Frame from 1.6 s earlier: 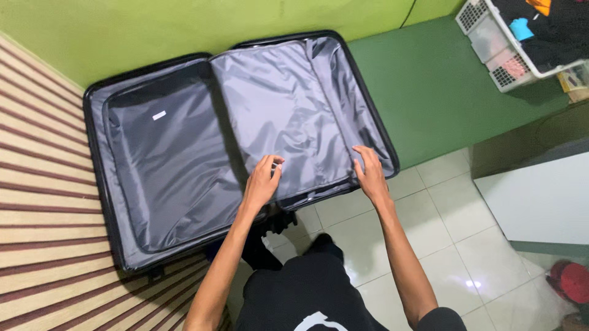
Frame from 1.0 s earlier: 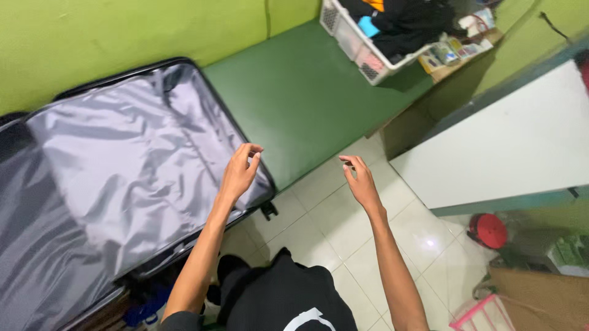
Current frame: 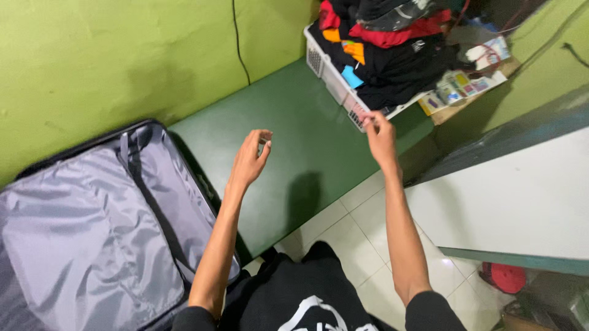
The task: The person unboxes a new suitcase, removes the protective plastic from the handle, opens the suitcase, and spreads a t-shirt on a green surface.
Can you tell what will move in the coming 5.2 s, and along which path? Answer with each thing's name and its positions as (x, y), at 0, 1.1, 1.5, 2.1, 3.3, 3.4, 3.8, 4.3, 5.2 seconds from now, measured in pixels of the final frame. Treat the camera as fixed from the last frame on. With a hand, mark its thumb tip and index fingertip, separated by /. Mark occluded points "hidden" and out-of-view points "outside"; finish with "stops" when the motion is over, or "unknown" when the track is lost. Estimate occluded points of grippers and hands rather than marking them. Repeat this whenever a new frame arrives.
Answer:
black printed t-shirt: (394, 13) outside outside (349, 59) (375, 58) (375, 65) (368, 61) (381, 73) (366, 41)
left hand: (268, 144)/(267, 136) (295, 65)/(292, 64) (352, 45)/(348, 38) (334, 56)/(326, 59) (349, 54)/(346, 54) (337, 54)/(335, 55) (326, 43)/(324, 44) (372, 71)/(361, 62) (266, 3)/outside
right hand: (365, 120)/(362, 117) outside outside (349, 45)/(341, 37) (373, 37)/(369, 31) (371, 42)/(365, 31) (369, 89)/(360, 53) (367, 42)/(368, 47) (405, 42)/(409, 36)

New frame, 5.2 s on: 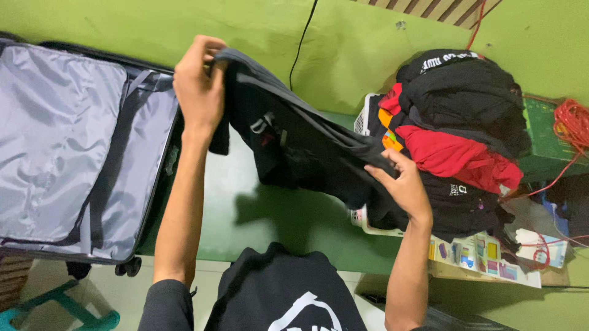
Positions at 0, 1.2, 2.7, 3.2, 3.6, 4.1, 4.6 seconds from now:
black printed t-shirt: (299, 143) (302, 152) (326, 170) (327, 117) (356, 112) (286, 149) (287, 158)
left hand: (226, 54)/(221, 44) (311, 187)/(293, 158) (172, 114)/(171, 93) (226, 65)/(230, 48) (233, 92)/(234, 80) (234, 191)/(238, 177) (217, 216)/(223, 205)
right hand: (367, 169)/(374, 167) (338, 141)/(350, 105) (470, 168)/(502, 147) (458, 91)/(466, 80) (480, 125)/(493, 108) (361, 202)/(364, 192) (369, 223)/(370, 212)

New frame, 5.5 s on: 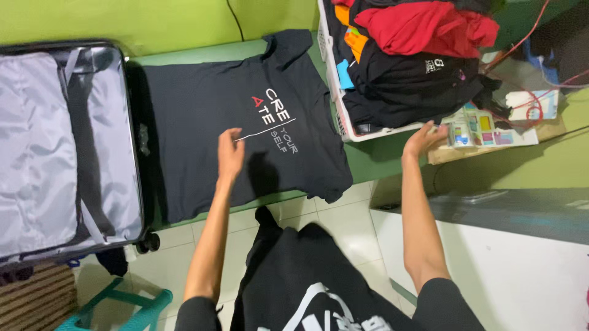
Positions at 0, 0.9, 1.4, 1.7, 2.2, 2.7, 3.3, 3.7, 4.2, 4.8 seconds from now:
black printed t-shirt: (241, 131) (241, 131) (241, 131) (241, 131) (257, 111) (252, 112) (250, 107) (253, 108) (245, 116) (247, 116)
white laundry basket of clothes: (405, 51) (425, 56) (418, 66) (382, 16) stops
left hand: (240, 139)/(237, 130) (345, 97)/(342, 91) (344, 105)/(340, 100) (323, 106)/(313, 94) (216, 178)/(196, 168) (214, 179)/(192, 171) (211, 173)/(189, 164) (213, 174)/(191, 165) (209, 169)/(192, 156) (200, 155)/(187, 140)
right hand: (434, 118)/(445, 122) (438, 131)/(440, 127) (441, 128)/(444, 128) (428, 149)/(432, 149) (354, 147)/(360, 147) (346, 152)/(359, 146) (355, 159)/(363, 158) (355, 160)/(358, 166) (315, 141)/(316, 125) (312, 131)/(315, 114)

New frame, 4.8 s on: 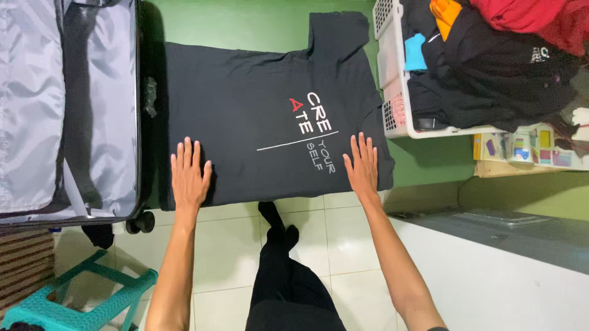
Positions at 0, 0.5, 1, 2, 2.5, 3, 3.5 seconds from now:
black printed t-shirt: (271, 127) (269, 116) (283, 119) (283, 119) (283, 119) (289, 130) (291, 133)
left hand: (208, 163)/(195, 143) (200, 166)/(184, 146) (214, 86)/(204, 66) (221, 77)/(203, 53) (219, 81)/(204, 51) (214, 90)/(208, 74) (204, 120)/(208, 110)
right hand: (345, 156)/(353, 137) (341, 156)/(353, 137) (341, 84)/(354, 63) (353, 74)/(368, 53) (357, 68)/(371, 46) (361, 58)/(360, 41) (385, 106)/(387, 96)

